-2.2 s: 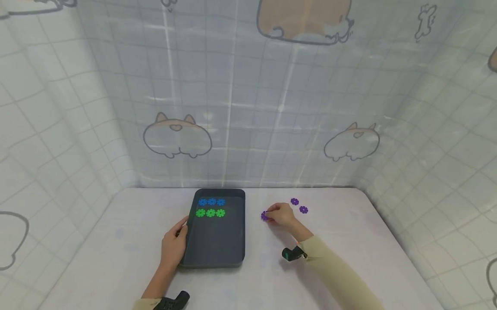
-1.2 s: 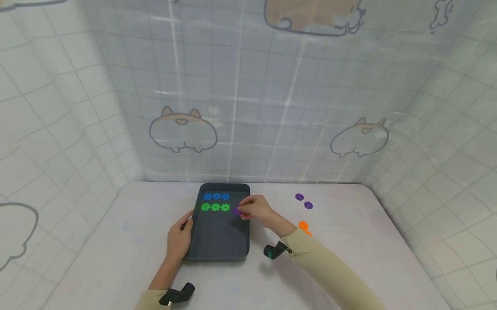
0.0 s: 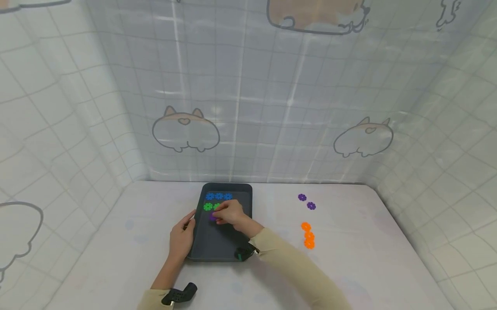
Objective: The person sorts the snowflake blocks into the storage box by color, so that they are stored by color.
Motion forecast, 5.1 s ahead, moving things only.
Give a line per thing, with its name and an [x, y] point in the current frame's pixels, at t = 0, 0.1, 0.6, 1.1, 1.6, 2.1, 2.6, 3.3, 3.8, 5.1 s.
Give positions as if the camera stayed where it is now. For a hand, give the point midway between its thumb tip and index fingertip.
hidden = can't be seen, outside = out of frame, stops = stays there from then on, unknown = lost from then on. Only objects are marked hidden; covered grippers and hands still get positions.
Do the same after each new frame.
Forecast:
right hand: [205, 215] [204, 215] [200, 216] [200, 216] [198, 215] [198, 215] [198, 216] [198, 216] [212, 202] [306, 196]

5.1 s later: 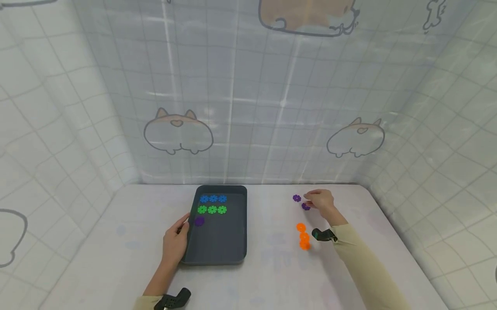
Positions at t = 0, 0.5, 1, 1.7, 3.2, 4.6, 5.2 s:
purple snowflake block: [306, 206] [306, 206] [305, 206] [299, 205] [251, 207] [218, 218] [214, 220]
right hand: [301, 196] [303, 204] [301, 207] [296, 204] [245, 205] [209, 216] [206, 218]

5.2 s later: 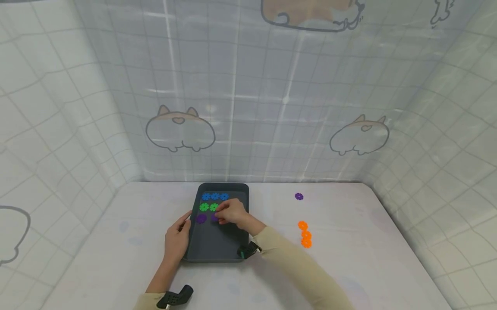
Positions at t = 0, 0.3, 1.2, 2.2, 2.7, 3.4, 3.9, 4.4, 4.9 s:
right hand: [207, 215] [207, 218] [203, 219] [203, 219] [204, 219] [213, 208] [235, 193] [258, 187] [280, 187]

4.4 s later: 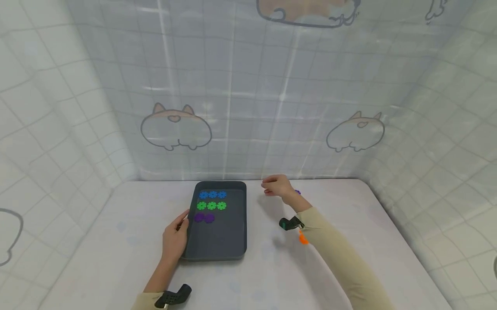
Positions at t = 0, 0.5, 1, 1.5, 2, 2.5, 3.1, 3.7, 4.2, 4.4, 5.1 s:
purple snowflake block: [297, 193] [297, 193] [297, 193] [296, 193] [296, 192] [292, 194] [270, 198] [249, 207] [235, 214] [230, 215] [219, 216]
right hand: [255, 185] [278, 185] [291, 188] [291, 192] [291, 194] [287, 193] [264, 197] [242, 205] [227, 212] [222, 213] [212, 214]

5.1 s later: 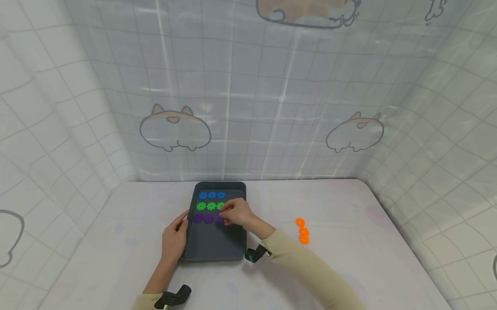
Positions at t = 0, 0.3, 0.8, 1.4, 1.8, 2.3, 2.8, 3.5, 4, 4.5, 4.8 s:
right hand: [212, 215] [210, 215] [210, 217] [209, 216] [211, 217] [211, 218] [212, 218] [210, 214] [238, 214] [280, 221] [295, 229]

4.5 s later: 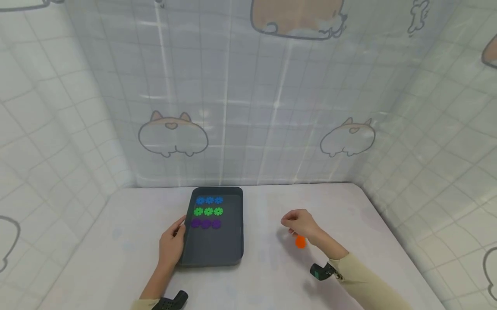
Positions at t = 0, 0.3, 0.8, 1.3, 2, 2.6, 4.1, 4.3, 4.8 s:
orange snowflake block: [301, 243] [301, 243] [301, 243] [300, 242] [296, 241] [269, 245] [206, 234] [203, 232] [197, 234]
right hand: [276, 224] [291, 231] [300, 243] [297, 246] [290, 245] [261, 243] [197, 232] [194, 230] [190, 232]

